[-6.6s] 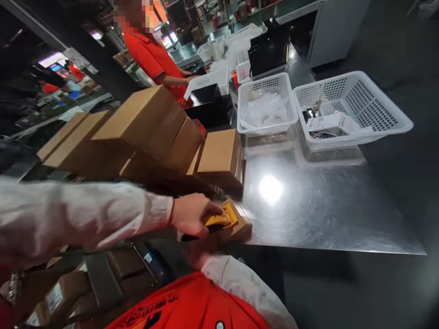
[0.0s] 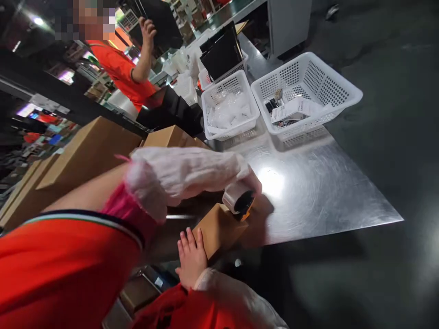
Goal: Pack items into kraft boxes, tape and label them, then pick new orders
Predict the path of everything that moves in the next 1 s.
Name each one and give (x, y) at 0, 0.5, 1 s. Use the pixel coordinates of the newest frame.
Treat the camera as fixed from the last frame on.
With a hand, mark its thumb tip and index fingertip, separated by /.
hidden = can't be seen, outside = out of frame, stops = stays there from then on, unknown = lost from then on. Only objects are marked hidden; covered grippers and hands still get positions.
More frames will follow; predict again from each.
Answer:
yellow tape dispenser: hidden (203, 225) (188, 235)

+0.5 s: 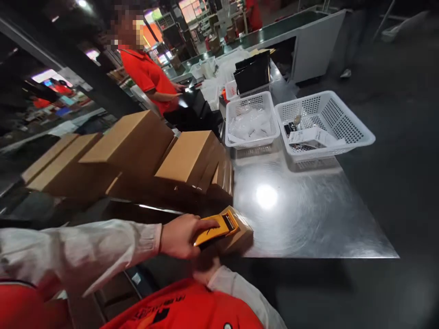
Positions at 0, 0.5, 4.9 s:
yellow tape dispenser: (219, 228) (205, 234) hidden
left hand: (196, 251)/(219, 228) (183, 265)/(206, 235) (117, 280)/(131, 250)

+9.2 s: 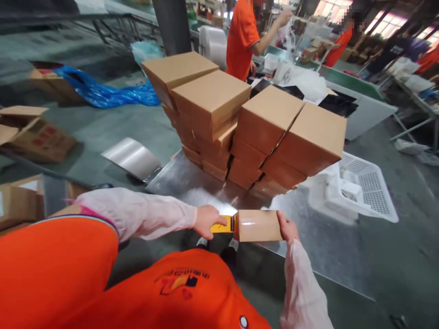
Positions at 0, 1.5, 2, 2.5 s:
left hand: (210, 237)/(225, 225) (215, 240)/(230, 225) (215, 243)/(225, 231) (232, 247)/(234, 235)

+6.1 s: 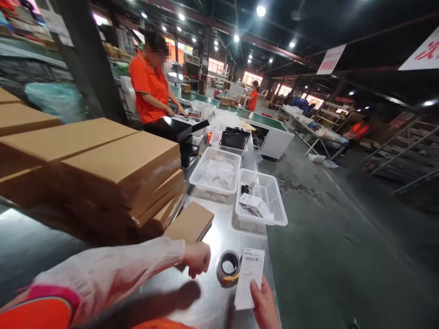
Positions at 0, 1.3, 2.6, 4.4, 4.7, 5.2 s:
left hand: (202, 271)/(204, 273) outside outside outside outside outside

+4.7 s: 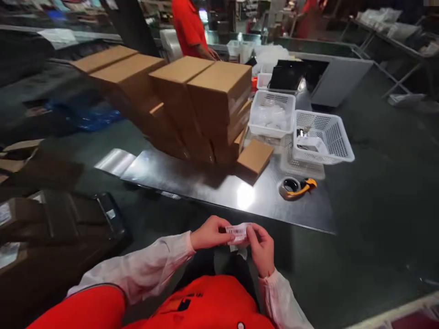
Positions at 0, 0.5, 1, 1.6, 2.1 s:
white shipping label: (238, 235) (183, 227) (155, 207) (246, 161) hidden
left hand: (236, 239)/(235, 238) (173, 207)/(176, 210) (166, 192)/(168, 193) (180, 182)/(181, 184) (186, 207)/(186, 207)
right hand: (249, 227)/(245, 225) (178, 206)/(183, 217) (165, 192)/(154, 183) (248, 150)/(261, 151) unknown

